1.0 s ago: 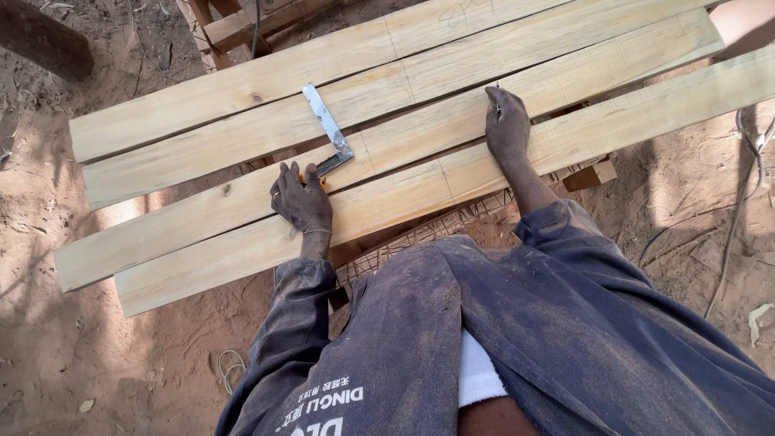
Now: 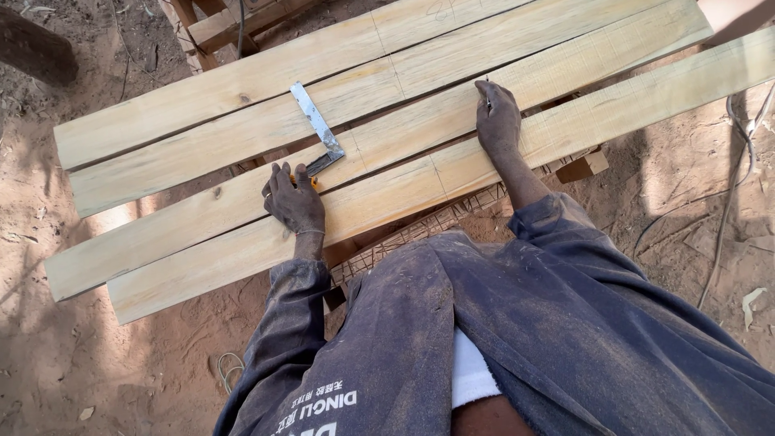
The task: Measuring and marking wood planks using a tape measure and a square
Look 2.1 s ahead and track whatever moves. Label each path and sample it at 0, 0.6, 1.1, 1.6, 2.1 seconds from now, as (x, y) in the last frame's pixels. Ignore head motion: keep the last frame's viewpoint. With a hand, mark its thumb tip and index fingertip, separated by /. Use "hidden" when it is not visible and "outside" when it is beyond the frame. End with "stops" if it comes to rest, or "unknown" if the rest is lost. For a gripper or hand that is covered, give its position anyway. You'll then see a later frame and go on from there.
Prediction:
marking pen: (488, 99) (488, 98) (491, 113) (492, 142) (555, 145)
right hand: (482, 101)/(476, 81) (481, 101)/(476, 81) (482, 117)/(478, 97) (479, 144)/(475, 129) (547, 136)/(536, 127)

